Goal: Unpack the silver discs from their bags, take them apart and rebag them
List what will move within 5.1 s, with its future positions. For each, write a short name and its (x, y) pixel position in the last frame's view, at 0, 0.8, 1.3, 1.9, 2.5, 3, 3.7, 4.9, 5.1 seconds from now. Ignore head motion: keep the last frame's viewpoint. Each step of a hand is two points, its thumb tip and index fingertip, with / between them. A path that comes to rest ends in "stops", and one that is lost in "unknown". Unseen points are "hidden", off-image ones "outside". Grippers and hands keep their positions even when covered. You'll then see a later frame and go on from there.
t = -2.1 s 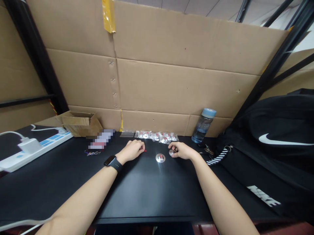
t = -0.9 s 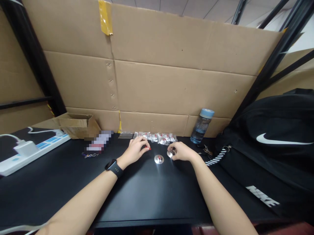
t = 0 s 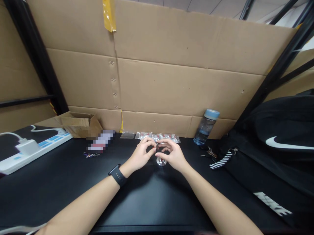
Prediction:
silver disc: (157, 148) (159, 149) (156, 152) (151, 160) stops
silver disc: (161, 161) (161, 161) (161, 161) (160, 161) (160, 155) (161, 154) (162, 154) (157, 149) (158, 150)
small red fastener: (156, 148) (158, 149) (155, 153) (151, 158) hidden hidden hidden hidden hidden
left hand: (156, 148)/(157, 149) (157, 149)/(157, 149) (158, 155)/(160, 148) (153, 157)/(152, 156) (159, 152)/(159, 151) (159, 149)/(159, 150) (158, 148)/(159, 150) (158, 144)/(158, 145) (159, 145)/(158, 146)
right hand: (156, 155)/(159, 143) (161, 150)/(160, 153) (160, 151)/(160, 155) (162, 159)/(161, 159) (162, 152)/(160, 152) (163, 152)/(161, 150) (165, 150)/(165, 150) (160, 148)/(159, 146) (160, 148)/(160, 147)

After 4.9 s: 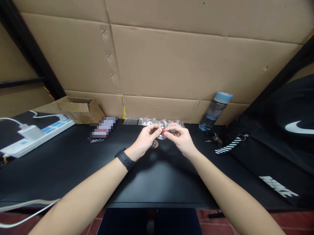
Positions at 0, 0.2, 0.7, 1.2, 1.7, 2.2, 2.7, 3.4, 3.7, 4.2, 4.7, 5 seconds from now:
silver disc: (155, 144) (155, 144) (155, 144) (155, 144) (155, 144) (155, 144) (155, 144) (156, 145) (154, 144) (163, 132) stops
silver disc: (162, 134) (163, 135) (163, 136) (164, 136) (164, 136) (163, 138) (169, 140) (173, 143) (174, 143) (165, 132) stops
left hand: (163, 129)/(163, 131) (164, 130)/(163, 131) (165, 132)/(163, 132) (165, 132)/(164, 132) (164, 132)/(163, 132) (165, 133)/(163, 134) (145, 129)/(145, 127) (156, 142)/(156, 143) (153, 140)/(152, 144) (162, 133)/(162, 135) stops
right hand: (165, 134)/(165, 132) (166, 133)/(165, 132) (165, 134)/(165, 132) (166, 134)/(166, 131) (167, 134)/(165, 131) (166, 133)/(165, 134) (169, 136)/(169, 137) (177, 146)/(170, 141) (177, 143)/(174, 145) (167, 133)/(166, 133) (165, 136)/(162, 126) (163, 141)/(162, 126)

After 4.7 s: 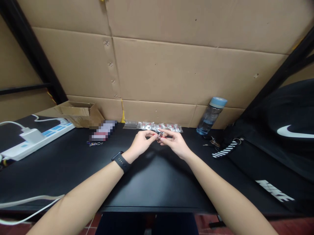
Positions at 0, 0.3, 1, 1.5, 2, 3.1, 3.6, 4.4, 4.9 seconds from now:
silver disc: (159, 137) (160, 137) (171, 134) (170, 138) (171, 148) (164, 149) (160, 146) (160, 143) (159, 141)
silver disc: (161, 137) (162, 138) (172, 134) (170, 138) (173, 147) (165, 149) (161, 145) (160, 142) (159, 141)
clear plastic bag: (130, 126) (130, 126) (130, 127) (159, 140) (158, 141) (159, 144) (153, 143) (158, 146) (158, 145)
left hand: (158, 136)/(158, 137) (159, 137)/(159, 138) (132, 134)/(131, 132) (158, 156)/(162, 150) (159, 157)/(164, 152) (155, 165)/(165, 158) (152, 167)/(163, 155) (153, 163)/(160, 156) (147, 149)/(156, 144)
right hand: (162, 139)/(159, 130) (160, 145)/(159, 130) (166, 138)/(167, 127) (169, 145)/(169, 140) (173, 153)/(171, 148) (167, 154)/(164, 150) (163, 148)/(161, 147) (159, 145)/(161, 138) (165, 141)/(164, 137)

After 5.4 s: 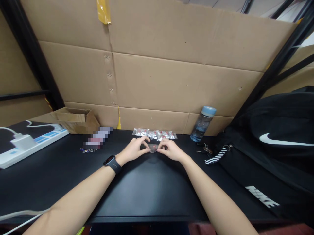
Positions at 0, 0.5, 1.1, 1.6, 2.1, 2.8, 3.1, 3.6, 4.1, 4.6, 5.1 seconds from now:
silver disc: (154, 145) (155, 141) (154, 151) (153, 149) (149, 141) (148, 141) (148, 141) (148, 141) (151, 147) (153, 151) (156, 135)
silver disc: (154, 144) (155, 141) (155, 151) (154, 148) (149, 141) (149, 140) (149, 140) (149, 140) (152, 147) (154, 150) (157, 135)
clear plastic bag: (154, 148) (154, 141) (154, 151) (153, 150) (149, 141) (148, 141) (148, 141) (148, 141) (154, 148) (152, 151) (154, 139)
left hand: (150, 150)/(150, 143) (149, 144)/(148, 139) (150, 151)/(152, 148) (148, 147)/(151, 144) (143, 142)/(146, 143) (138, 146)/(132, 138) (138, 144)/(133, 137) (138, 144)/(136, 136) (152, 152)/(152, 147) (151, 154)/(153, 149) (148, 146)/(145, 138)
right hand: (157, 151)/(159, 152) (160, 143)/(162, 146) (159, 152)/(156, 149) (158, 148)/(156, 143) (161, 149)/(161, 147) (171, 149)/(179, 141) (172, 145)/(179, 139) (175, 142)/(180, 139) (175, 137)/(174, 133) (155, 153)/(153, 149) (161, 136)/(161, 141)

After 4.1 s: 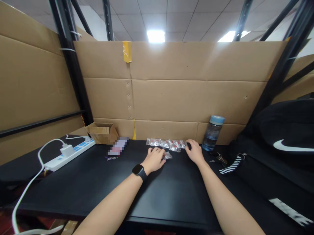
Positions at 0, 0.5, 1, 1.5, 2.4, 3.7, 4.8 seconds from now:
silver disc: (165, 156) (167, 159) (169, 144) (169, 144) (170, 158) (168, 160) (168, 160)
silver disc: (165, 155) (167, 158) (170, 144) (169, 144) (170, 158) (168, 160) (168, 160)
clear plastic bag: (167, 156) (166, 159) (167, 147) (165, 144) (170, 154) (141, 143) (141, 143)
clear plastic bag: hidden hidden hidden hidden (175, 144) (174, 144) (169, 148)
silver disc pair with red center: hidden hidden hidden hidden hidden (173, 145) (169, 152)
left hand: (166, 160)/(166, 155) (165, 162)/(166, 157) (161, 154)/(159, 146) (158, 145)/(156, 147) (165, 150)/(168, 150) (159, 144)/(160, 142) (165, 149)/(167, 149)
right hand: (187, 146)/(185, 143) (169, 161)/(167, 157) (174, 145)/(173, 149) (174, 144)/(175, 145) (175, 145)/(173, 145) (178, 144)/(178, 143) (174, 144)/(173, 144)

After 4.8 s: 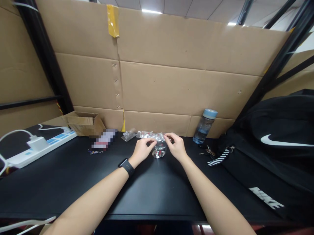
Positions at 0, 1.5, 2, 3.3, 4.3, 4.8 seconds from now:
clear plastic bag: (159, 141) (127, 128) (133, 134) (134, 133) (129, 133) (129, 133)
clear plastic bag: hidden (172, 137) (173, 137) hidden (159, 146) (157, 141)
silver disc pair with red center: hidden (172, 137) (173, 138) hidden (160, 149) (158, 158)
left hand: (156, 142)/(157, 142) (124, 129)/(127, 126) (136, 137)/(134, 135) (137, 136)/(138, 133) (153, 146)/(157, 141) (153, 138)/(155, 138)
right hand: (165, 137)/(164, 138) (171, 140)/(170, 135) (174, 143)/(171, 138) unknown

